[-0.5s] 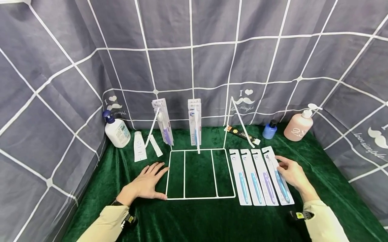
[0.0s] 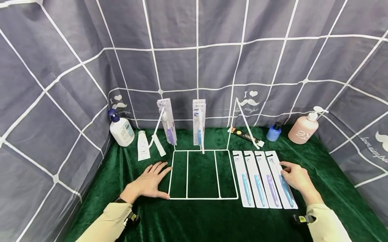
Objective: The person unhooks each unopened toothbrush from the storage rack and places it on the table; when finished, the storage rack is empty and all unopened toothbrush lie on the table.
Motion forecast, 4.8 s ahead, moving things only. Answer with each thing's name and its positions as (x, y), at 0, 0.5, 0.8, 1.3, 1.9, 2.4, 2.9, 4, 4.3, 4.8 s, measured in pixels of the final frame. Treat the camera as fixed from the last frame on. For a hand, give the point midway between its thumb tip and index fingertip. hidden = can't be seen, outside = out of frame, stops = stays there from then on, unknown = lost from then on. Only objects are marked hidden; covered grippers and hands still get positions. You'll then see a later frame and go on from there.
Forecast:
packaged blue toothbrush: (199, 123) (199, 123) (199, 123) (199, 123) (199, 123) (199, 123) (199, 123) (199, 126) (200, 129) (201, 137)
right hand: (283, 167) (284, 168) (284, 169) (268, 160) (231, 154) (218, 144) (210, 131) (207, 127) (208, 127) (209, 135)

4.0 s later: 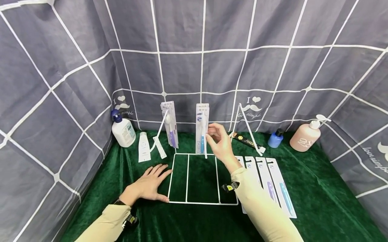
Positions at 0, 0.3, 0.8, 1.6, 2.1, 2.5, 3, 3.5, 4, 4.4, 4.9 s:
packaged blue toothbrush: (202, 130) (202, 133) (203, 141) (205, 159) (207, 171) (208, 181) (211, 188) (232, 182) (270, 175) (292, 171) (297, 167)
right hand: (210, 130) (211, 131) (211, 139) (213, 157) (214, 167) (215, 175) (217, 182) (240, 179) (274, 169) (296, 164) (304, 160)

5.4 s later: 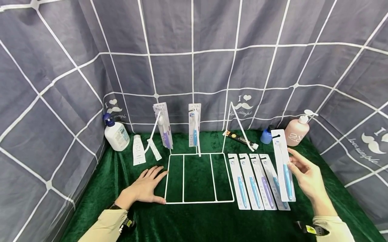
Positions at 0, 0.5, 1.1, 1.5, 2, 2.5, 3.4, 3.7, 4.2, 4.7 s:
packaged blue toothbrush: (283, 165) (285, 172) (287, 180) stops
right hand: (291, 156) (289, 162) (289, 169) (288, 170) (290, 172) (290, 174) (269, 157) (251, 152) (228, 141) (213, 128)

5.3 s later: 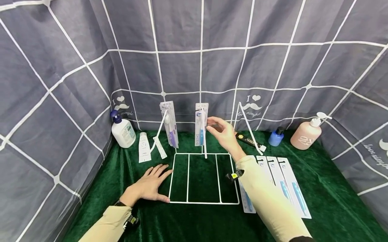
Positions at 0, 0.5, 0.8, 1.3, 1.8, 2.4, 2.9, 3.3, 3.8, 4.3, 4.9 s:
packaged blue toothbrush: (201, 124) (201, 125) (202, 128) (202, 132) (203, 138) (204, 149) (205, 158) (205, 166) (207, 175) (209, 181) (235, 179)
right hand: (210, 124) (207, 126) (210, 125) (210, 128) (211, 134) (212, 145) (213, 154) (214, 162) (214, 171) (218, 178) (247, 182)

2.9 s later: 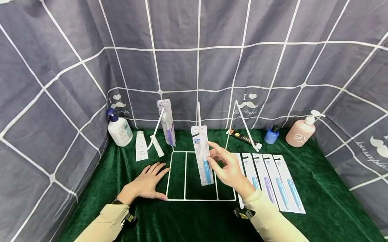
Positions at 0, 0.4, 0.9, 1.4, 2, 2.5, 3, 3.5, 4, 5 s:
packaged blue toothbrush: (202, 155) (203, 163) (205, 172) (207, 178) (232, 176) (286, 162) (301, 162) (301, 171) (302, 180) (301, 184)
right hand: (210, 152) (212, 160) (212, 168) (215, 175) (244, 178) (297, 162) (311, 156) (308, 160) (306, 168) (305, 175)

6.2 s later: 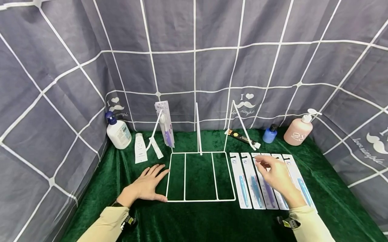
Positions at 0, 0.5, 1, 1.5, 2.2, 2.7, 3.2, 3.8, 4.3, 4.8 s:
packaged purple toothbrush: (166, 124) (166, 124) (166, 124) (166, 124) (166, 124) (166, 124) (165, 125) (164, 131) (164, 135) (164, 142)
right hand: (258, 161) (228, 154) (206, 146) (190, 138) (177, 128) (171, 125) (169, 126) (170, 125) (171, 128) (169, 135)

